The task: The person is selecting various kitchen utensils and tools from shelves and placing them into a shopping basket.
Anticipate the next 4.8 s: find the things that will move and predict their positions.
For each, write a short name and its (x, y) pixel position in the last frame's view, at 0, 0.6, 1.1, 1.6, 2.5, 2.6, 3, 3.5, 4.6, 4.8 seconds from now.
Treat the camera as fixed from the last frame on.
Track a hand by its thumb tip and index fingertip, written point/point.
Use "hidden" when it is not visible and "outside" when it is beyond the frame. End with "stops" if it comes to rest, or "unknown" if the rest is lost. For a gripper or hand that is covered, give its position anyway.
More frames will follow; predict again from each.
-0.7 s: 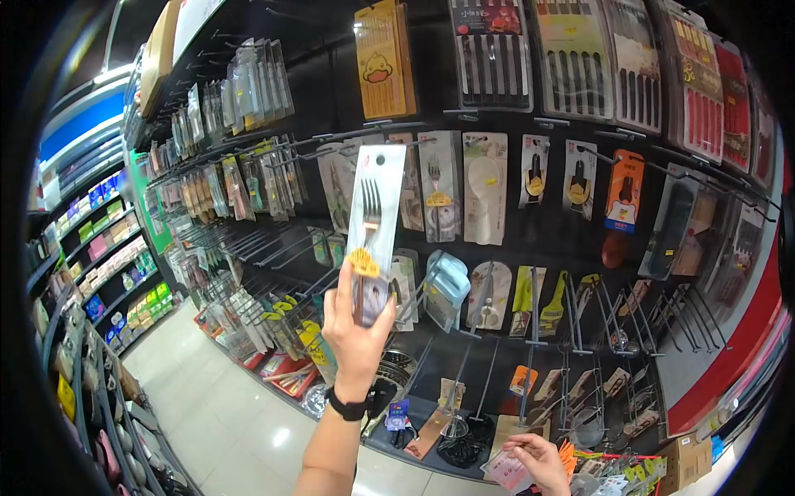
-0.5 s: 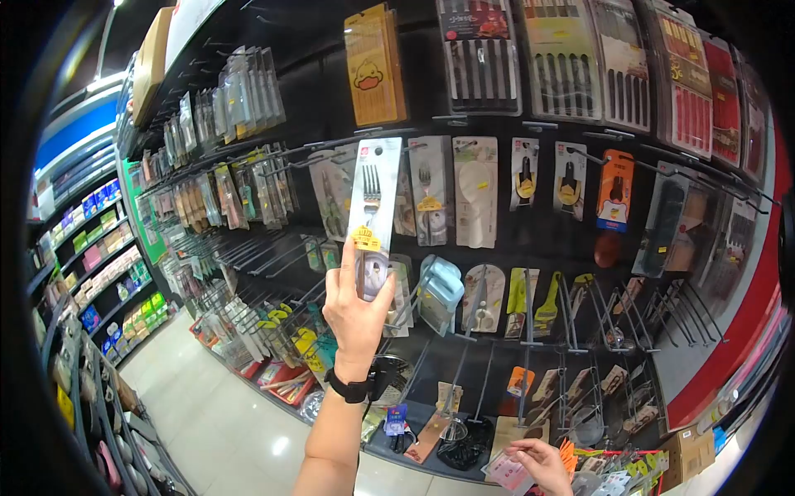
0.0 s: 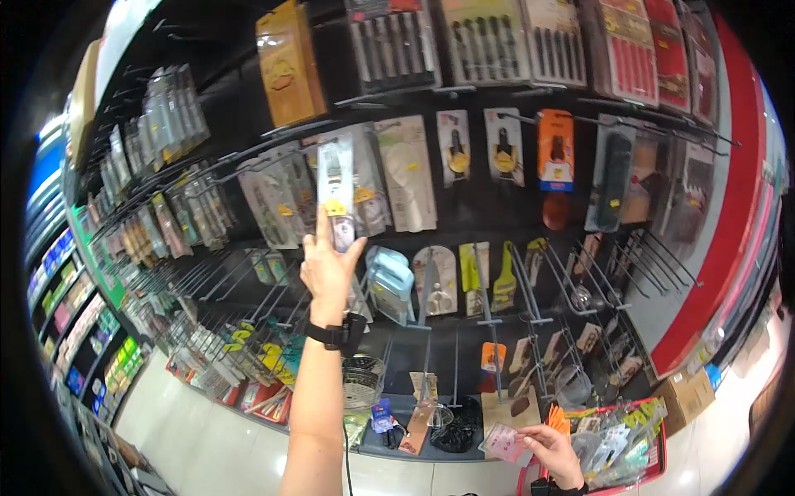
gray utensil pack with yellow end: hidden (584, 448) (584, 448) (583, 447) (537, 418) (509, 427) (322, 391) (310, 348) (349, 305) (349, 305)
left hand: (355, 241)/(311, 204) (382, 327)/(377, 301) (472, 421)/(480, 410) (507, 450)/(512, 437) (534, 451)/(526, 408) (506, 454)/(492, 412) (348, 404)/(299, 389) (337, 367)/(291, 352) (351, 351)/(322, 335) (363, 388)/(342, 369)
right hand: (526, 437)/(520, 429) (527, 458)/(528, 449) (588, 451)/(598, 443) (596, 432)/(596, 430) (584, 400)/(586, 399) (557, 405)/(557, 400) (496, 448)/(489, 437) (504, 447)/(498, 439) (605, 454)/(613, 449) (608, 441)/(614, 430)

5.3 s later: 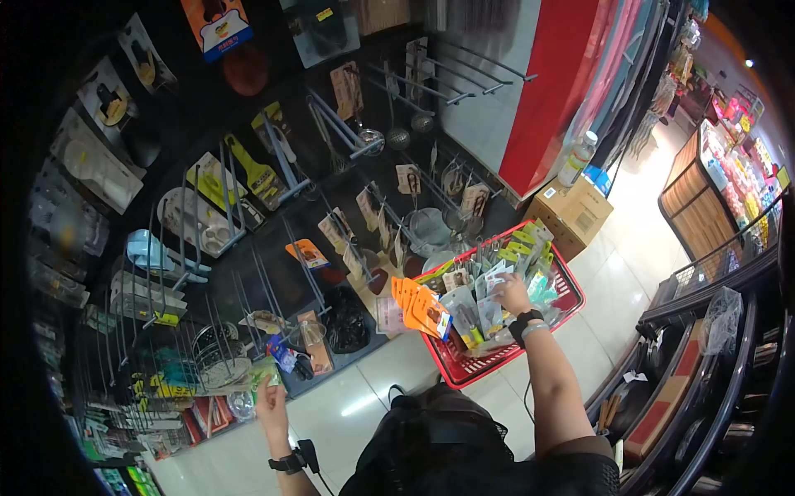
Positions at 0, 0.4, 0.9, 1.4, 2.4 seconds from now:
fork in white card pack: (494, 290) (469, 296) (259, 347) hidden (67, 221)
left hand: (286, 387)/(276, 375) (391, 374)/(369, 341) (285, 406)/(228, 389) unknown
right hand: (497, 297)/(494, 292) (506, 268)/(508, 265) (374, 340)/(359, 310) (343, 392)/(331, 386) (439, 341)/(434, 333)

